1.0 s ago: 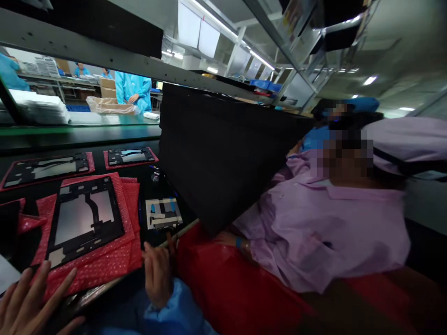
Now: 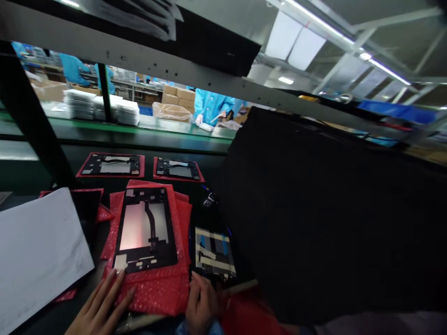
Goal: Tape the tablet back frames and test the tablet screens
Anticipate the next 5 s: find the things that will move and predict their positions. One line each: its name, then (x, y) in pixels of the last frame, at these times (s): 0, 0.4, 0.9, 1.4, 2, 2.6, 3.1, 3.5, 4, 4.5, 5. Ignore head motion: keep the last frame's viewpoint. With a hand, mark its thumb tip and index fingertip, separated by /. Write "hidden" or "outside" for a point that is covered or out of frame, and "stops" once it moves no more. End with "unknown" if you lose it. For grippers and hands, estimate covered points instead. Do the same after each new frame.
copper-colored test ribbon cable: (202, 280) (202, 280) (202, 280) (202, 280) (202, 280) (202, 280) (202, 280) (213, 238) (185, 237) (181, 236) (182, 242)
left hand: (122, 322)/(136, 291) (135, 271)/(142, 245) (150, 267)/(151, 239) (149, 277)/(150, 246) (154, 247)/(152, 223) (161, 236)/(154, 216) (162, 235)/(157, 219) (171, 243)/(180, 235) (177, 234)/(179, 242) (174, 233)/(177, 234) (178, 241)/(179, 235)
right hand: (196, 283)/(190, 273) (208, 255)/(204, 245) (220, 268)/(218, 252) (204, 253)/(202, 240) (223, 270)/(208, 246) (201, 246)/(200, 231) (209, 257)/(200, 255) (205, 240)/(200, 235) (192, 242)/(184, 234) (189, 245)/(183, 231) (187, 247)/(181, 231)

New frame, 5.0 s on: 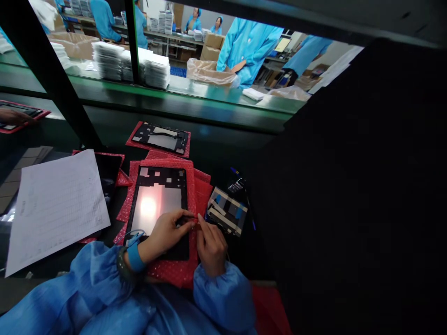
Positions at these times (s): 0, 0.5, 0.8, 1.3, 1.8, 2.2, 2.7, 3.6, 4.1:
copper-colored test ribbon cable: (198, 218) (197, 224) (198, 228) (198, 229) (199, 228) stops
left hand: (192, 223)/(194, 216) (193, 223)/(195, 219) (191, 225)/(196, 218) (190, 225)/(195, 220) (190, 225)/(195, 218) (191, 221)/(194, 215) (193, 222)/(193, 224) stops
right hand: (201, 229)/(197, 213) (197, 231)/(193, 226) (198, 230)/(195, 233) (198, 230)/(195, 231) (197, 228)/(195, 230) (200, 229)/(197, 230) stops

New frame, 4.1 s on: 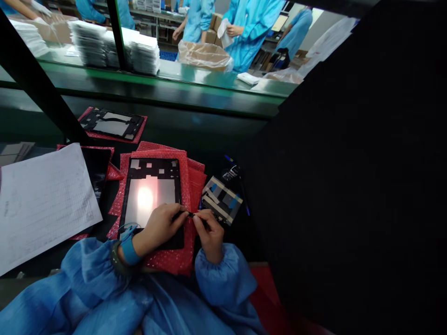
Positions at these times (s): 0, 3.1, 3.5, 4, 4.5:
black tablet screen assembly: (152, 201) (148, 193) (153, 189) (157, 189) (160, 187)
copper-colored test ribbon cable: (195, 215) (205, 229) (205, 229) (205, 229) hidden
left hand: (186, 213)/(187, 215) (139, 227)/(143, 215) (139, 220)/(139, 216) (132, 202)/(150, 204) (134, 201)/(143, 199)
right hand: (196, 217)/(193, 218) (225, 234)/(219, 227) (217, 213)/(214, 205) (211, 200)/(210, 190) (207, 201)/(204, 193)

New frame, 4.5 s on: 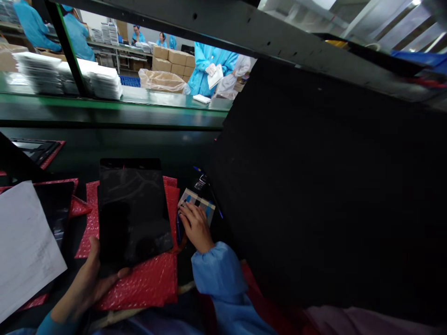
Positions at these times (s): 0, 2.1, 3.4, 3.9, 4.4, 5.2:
left hand: (103, 234)/(116, 229) (79, 269)/(125, 254) (75, 263)/(125, 239) (72, 261)/(124, 244) unknown
right hand: (182, 214)/(178, 207) (142, 238)/(128, 218) (105, 280)/(122, 227) (155, 267)/(141, 267) (157, 309)/(162, 283) (187, 166)/(188, 168)

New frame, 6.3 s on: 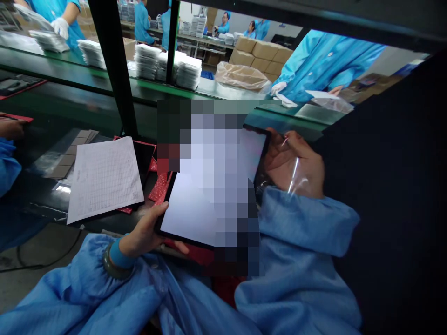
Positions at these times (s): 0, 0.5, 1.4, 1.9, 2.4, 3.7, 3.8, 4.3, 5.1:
black tablet screen assembly: (213, 183) (213, 183) (216, 185) (219, 184) (215, 181) (222, 187) (222, 186) (220, 191) (210, 190)
clear protective film: (272, 163) (272, 170) (258, 172) (268, 173) (272, 164) (283, 173) (283, 174) (299, 190) (222, 196)
left hand: (171, 201)/(188, 220) (174, 198)/(187, 212) (177, 196)/(192, 205) (174, 195)/(190, 213) (173, 189)/(196, 201) unknown
right hand: (288, 133)/(291, 136) (286, 132)/(288, 134) (283, 136)/(287, 139) (291, 136)/(293, 136) (285, 129)/(287, 129) (293, 138)/(283, 131) (294, 138)/(282, 131) (291, 143)/(291, 136) (220, 191)/(216, 190)

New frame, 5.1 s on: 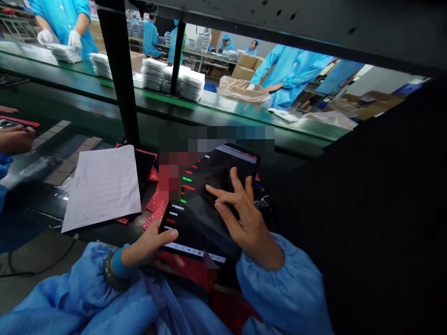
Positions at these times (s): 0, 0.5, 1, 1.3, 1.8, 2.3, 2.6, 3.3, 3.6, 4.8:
black tablet screen assembly: (208, 205) (209, 200) (210, 201) (214, 202) (214, 203) (215, 200) (214, 202) (213, 204) (213, 204) (225, 199)
clear protective film: (220, 214) (239, 189) (240, 184) (275, 189) (275, 191) (271, 188) (271, 188) (273, 193) (275, 193) (280, 188)
left hand: (177, 229)/(179, 228) (166, 221)/(185, 251) (157, 210)/(188, 244) (156, 209)/(191, 228) (158, 209)/(191, 230) (157, 205)/(190, 233) (157, 208)/(187, 231) (157, 207)/(189, 227) (156, 209)/(188, 231) unknown
right hand: (218, 208)/(214, 207) (293, 165)/(295, 169) (302, 154)/(300, 160) (305, 158)/(299, 160) (303, 160)/(296, 163) (301, 161)/(295, 163) (297, 162)/(294, 165) (294, 163)/(293, 168) (296, 164)/(294, 167) (310, 163)/(312, 164)

